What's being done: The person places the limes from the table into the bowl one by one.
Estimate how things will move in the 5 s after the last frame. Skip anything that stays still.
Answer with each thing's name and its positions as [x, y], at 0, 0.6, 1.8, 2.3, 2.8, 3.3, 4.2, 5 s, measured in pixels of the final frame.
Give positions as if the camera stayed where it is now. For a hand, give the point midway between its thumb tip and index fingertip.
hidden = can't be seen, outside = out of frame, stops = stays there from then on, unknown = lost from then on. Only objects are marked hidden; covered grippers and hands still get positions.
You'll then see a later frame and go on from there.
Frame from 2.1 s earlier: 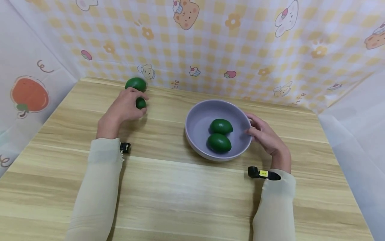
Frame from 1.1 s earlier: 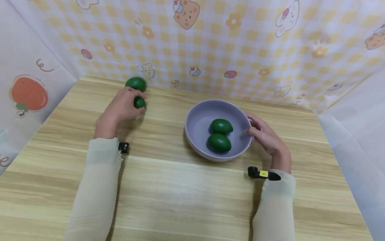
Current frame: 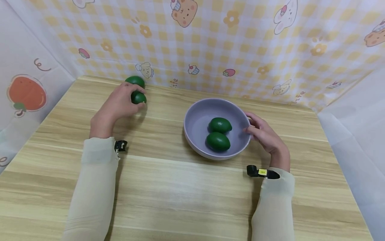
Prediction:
green lime: [137, 98] [138, 94] [146, 93] [151, 94] [154, 94] [158, 95] [164, 95] [173, 97]
left hand: [142, 99] [143, 94] [151, 94] [156, 94] [159, 94] [163, 94] [168, 93] [177, 95]

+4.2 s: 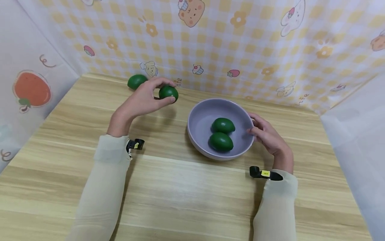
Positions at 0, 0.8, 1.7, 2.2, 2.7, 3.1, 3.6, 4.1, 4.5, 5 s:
green lime: [168, 94] [178, 96] [185, 96] [187, 97] [192, 98] [195, 99] [199, 102] [202, 104] [204, 106] [206, 109]
left hand: [173, 93] [182, 95] [189, 95] [191, 95] [196, 96] [198, 98] [203, 100] [205, 102] [207, 103] [210, 107]

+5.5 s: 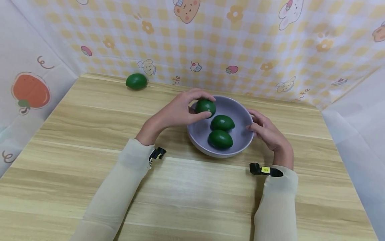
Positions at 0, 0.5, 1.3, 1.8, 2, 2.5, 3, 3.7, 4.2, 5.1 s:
green lime: [206, 108] [208, 115] [203, 125] stops
left hand: [211, 109] [211, 112] [208, 107] [204, 103] [202, 103] [195, 98] [189, 95] [178, 89] [173, 86] [164, 84]

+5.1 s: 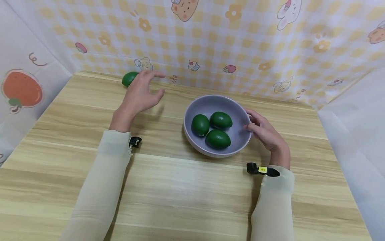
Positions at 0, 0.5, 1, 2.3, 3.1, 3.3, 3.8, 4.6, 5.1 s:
left hand: [161, 83] [157, 81] [150, 76] [145, 69] [138, 75] [137, 76] [131, 76] [128, 76] [127, 74]

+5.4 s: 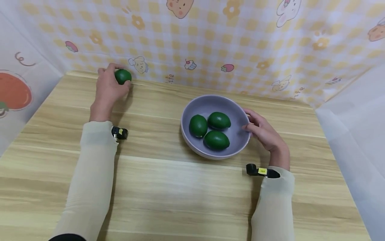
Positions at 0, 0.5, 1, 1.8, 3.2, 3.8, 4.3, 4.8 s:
green lime: [122, 77] [124, 77] [126, 77] [139, 79] [157, 75] [168, 76] [173, 79] [181, 82]
left hand: [121, 73] [124, 72] [126, 73] [139, 72] [156, 67] [166, 69] [173, 71] [180, 75]

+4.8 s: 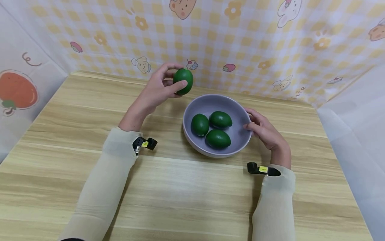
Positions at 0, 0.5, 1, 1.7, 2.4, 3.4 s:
green lime: [183, 82] [187, 84] [191, 87] [195, 89] [200, 93] [204, 99]
left hand: [182, 75] [187, 77] [191, 79] [196, 82] [202, 89] [207, 97]

